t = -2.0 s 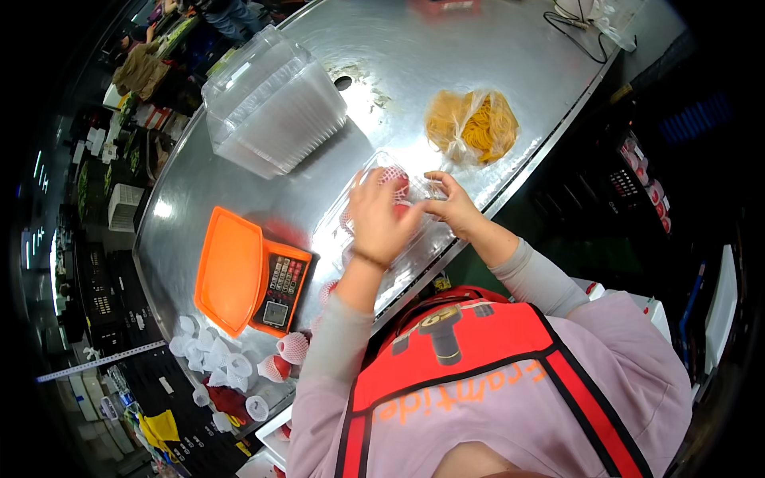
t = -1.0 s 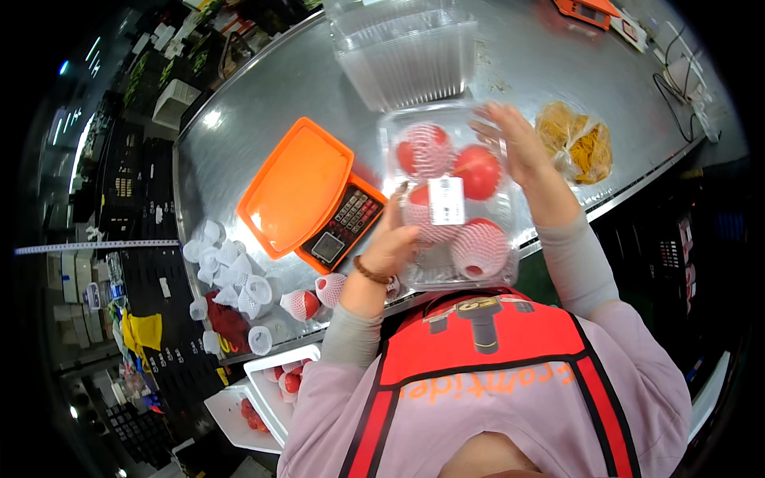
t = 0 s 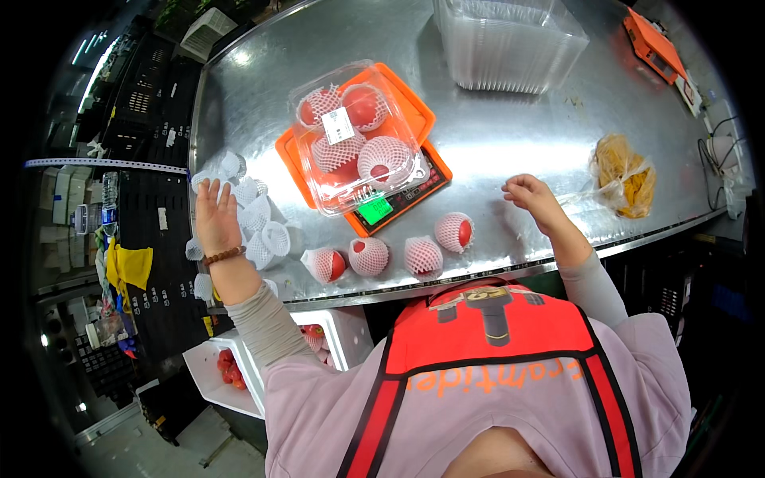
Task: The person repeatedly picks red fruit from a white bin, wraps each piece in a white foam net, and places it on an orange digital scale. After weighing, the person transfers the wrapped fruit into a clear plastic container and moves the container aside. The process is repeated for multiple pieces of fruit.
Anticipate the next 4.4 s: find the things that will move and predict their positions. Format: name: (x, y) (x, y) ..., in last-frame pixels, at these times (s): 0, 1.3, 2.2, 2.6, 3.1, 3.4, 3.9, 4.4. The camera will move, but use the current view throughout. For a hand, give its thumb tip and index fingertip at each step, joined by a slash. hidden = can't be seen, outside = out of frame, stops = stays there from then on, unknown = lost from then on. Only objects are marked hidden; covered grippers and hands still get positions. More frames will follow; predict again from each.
clear plastic box of tomatoes: (355, 137) (704, 279) (666, 341) (700, 325) hidden hidden hidden hidden
tomato in foam net: (368, 256) (368, 256) (368, 256) (368, 256) (368, 256) (369, 254) (319, 159) (316, 126)
tomato in foam net: (422, 257) (422, 257) (422, 257) (422, 257) (422, 257) (421, 258) (369, 130) (354, 114)
left hand: (195, 188)/(206, 180) (675, 207)/(665, 172) (634, 154)/(622, 140) (497, 135)/(497, 134) (347, 278)/(317, 266) (386, 261)/(361, 235) (344, 168)/(303, 140) (256, 203)/(233, 198)
right hand: (510, 186)/(506, 184) (693, 297)/(689, 276) (664, 347)/(661, 354) (659, 245)/(660, 236) (464, 252)/(457, 213) (435, 272)/(413, 240) (374, 141)/(358, 103) (337, 193)/(316, 161)

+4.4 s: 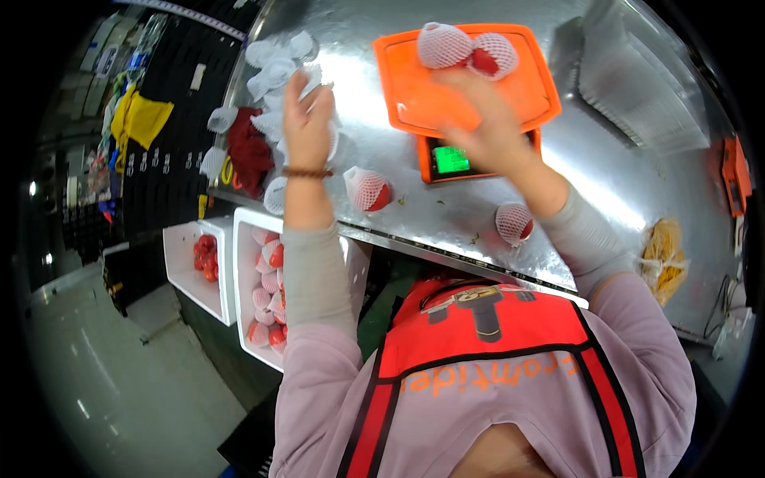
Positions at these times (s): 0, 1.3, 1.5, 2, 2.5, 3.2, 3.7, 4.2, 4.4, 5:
tomato in foam net: (368, 190) (338, 213) (346, 215) (438, 88) stops
tomato in foam net: hidden hidden hidden hidden hidden (276, 255) (308, 247) (313, 253) (325, 245) (369, 192)
left hand: (328, 90)/(300, 74) (354, 226)/(328, 198) (356, 228)/(334, 199) (452, 114)/(421, 72) (321, 240)/(298, 229) (262, 264)/(269, 249) (281, 259)/(305, 227) (280, 269)/(304, 235) (337, 245)/(323, 221) (345, 197)/(341, 192)
right hand: (438, 125)/(437, 79) (366, 202)/(365, 196) (381, 212)/(381, 208) (466, 102)/(470, 94) (503, 119)/(498, 109) (350, 246)/(348, 242) (327, 214)/(333, 213) (344, 209)/(344, 209) (328, 236)/(323, 231) (366, 232)/(371, 162)

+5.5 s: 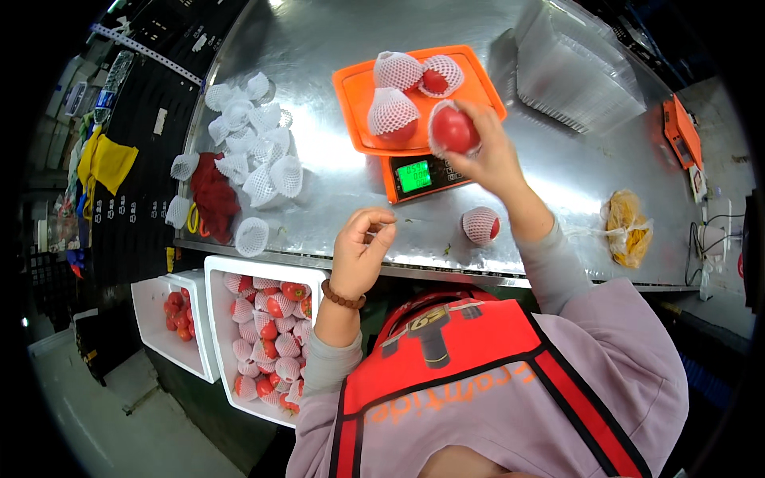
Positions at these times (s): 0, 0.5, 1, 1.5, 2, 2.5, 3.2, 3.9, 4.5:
tomato in foam net: hidden hidden hidden (314, 329) (294, 303) (299, 295) (346, 230) (406, 192) (402, 193)
left hand: (392, 228)/(390, 222) (287, 264)/(285, 260) (308, 324)/(298, 321) (317, 333)/(304, 319) (270, 311)/(286, 292) (271, 312)/(289, 273) (311, 242)/(321, 241) (396, 212)/(383, 193) (374, 203)/(370, 199)
right hand: (451, 152)/(459, 101) (536, 136)/(539, 122) (404, 269)/(398, 258) (356, 263)/(347, 255) (297, 294)/(292, 285) (320, 242)/(314, 249) (356, 206)/(333, 215) (424, 187)/(404, 174) (419, 185)/(401, 172)

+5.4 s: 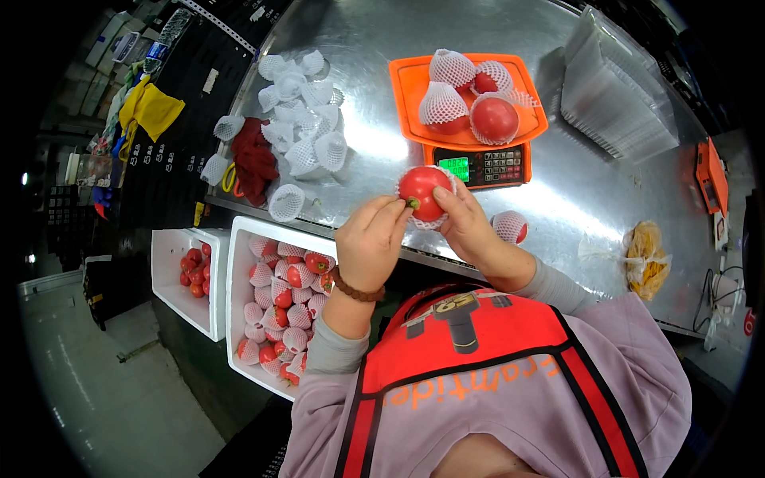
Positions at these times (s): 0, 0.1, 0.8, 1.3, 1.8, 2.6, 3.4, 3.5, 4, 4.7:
tomato in foam net: (427, 195) (427, 193) (434, 179) (443, 185) (529, 97) stops
left hand: (405, 212)/(399, 197) (407, 211)/(402, 198) (392, 259)/(393, 256) (413, 217)/(415, 219) (439, 284)/(427, 280) (400, 287)/(390, 291) (465, 222)/(463, 201) (461, 226)/(459, 206) (344, 293)/(339, 291) (258, 343)/(242, 357)
right hand: (437, 188)/(424, 172) (434, 188)/(426, 171) (430, 189)/(438, 159) (441, 207)/(452, 157) (523, 113)/(536, 78) (581, 154)/(581, 138) (505, 121)/(504, 111) (505, 127)/(505, 116) (506, 131)/(499, 117) (389, 232)/(379, 226)

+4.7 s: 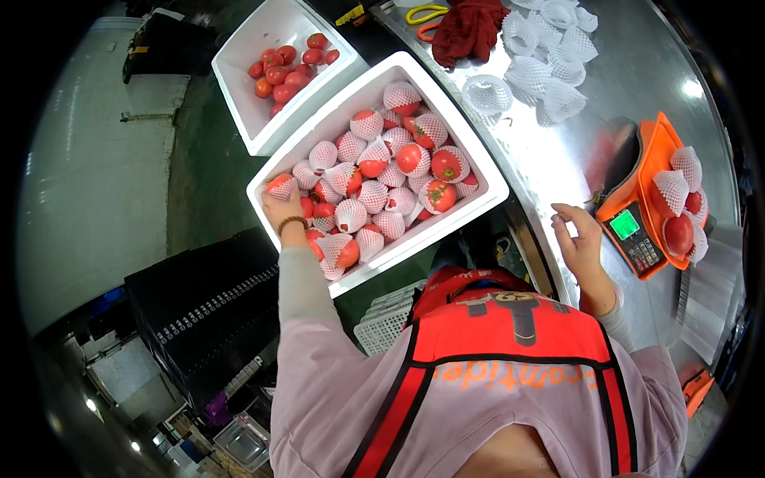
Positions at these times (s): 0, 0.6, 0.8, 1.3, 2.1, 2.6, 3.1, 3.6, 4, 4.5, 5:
large red tomato: (281, 189) (398, 176) (517, 184) (585, 203) (566, 216) (591, 251) (542, 221) (433, 98) (435, 47) (445, 39) (455, 26)
white foam net: (285, 189) (404, 203) (533, 209) (622, 198) (629, 230) (627, 226) (587, 204) (575, 122) (563, 82) stops
dark red cloth: (469, 30) (469, 30) (469, 30) (469, 30) (469, 30) (469, 30) (469, 30) (470, 23) (470, 11) (483, 15) (480, 18)
left hand: (297, 188)/(266, 190) (412, 199)/(350, 161) (503, 227)/(458, 143) (545, 194)/(543, 158) (518, 192)/(546, 174) (546, 257)/(558, 182) (481, 192)/(525, 180) (411, 122)/(418, 83) (450, 56)/(427, 39) (447, 46)/(435, 32) (436, 36)/(464, 26)
right hand: (558, 219)/(557, 207) (503, 205)/(490, 189) (524, 184)/(501, 149) (578, 206)/(591, 194) (610, 198)/(600, 193) (575, 209)/(576, 200) (549, 192)/(559, 183) (474, 42)/(489, 50) (466, 41)/(467, 33) (460, 36)/(467, 35) (506, 35)/(506, 23)

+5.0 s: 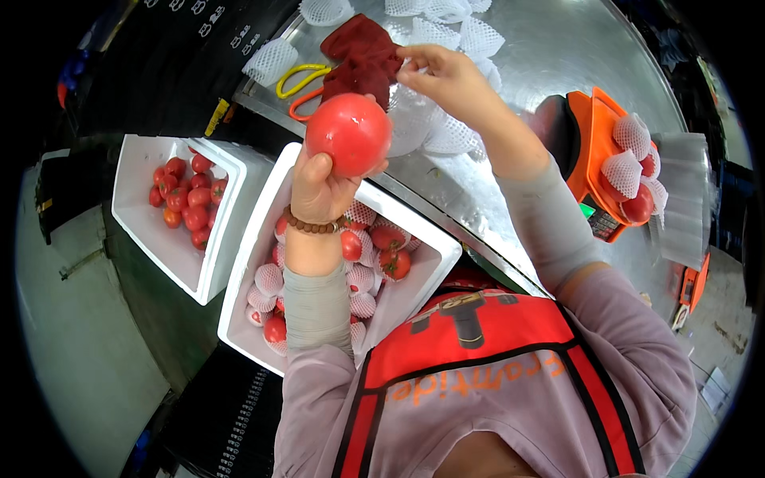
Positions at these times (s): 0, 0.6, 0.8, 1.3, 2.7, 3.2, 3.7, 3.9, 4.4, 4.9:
tomato in foam net: (620, 176) (620, 176) (620, 176) (620, 176) (620, 176) (620, 176) (620, 176) (612, 166) (630, 268) (524, 248)
large red tomato: (348, 135) (455, 200) (493, 218) (575, 268) (592, 223) (581, 214) (539, 187) (542, 128) (587, 147) (587, 144)
white foam net: (454, 134) (454, 134) (495, 154) (572, 204) (584, 200) (572, 199) (532, 172) (535, 113) (586, 140) (588, 138)
dark red cloth: (361, 60) (366, 74) stops
left hand: (329, 153)/(351, 95) (479, 251)/(486, 165) (529, 281)/(535, 195) (611, 324)/(614, 262) (616, 260)/(613, 219) (610, 242)/(603, 207) (585, 229)/(567, 164) (590, 175)/(565, 119) (614, 186)/(613, 138) (525, 200)/(519, 184)
right hand: (403, 77)/(397, 57) (522, 165)/(511, 111) (577, 195)/(566, 177) (630, 262)/(633, 251) (636, 259)/(649, 256) (618, 266)/(633, 257) (621, 230)/(635, 218) (601, 184)/(615, 159) (613, 283)/(639, 259) (516, 269)/(515, 251)

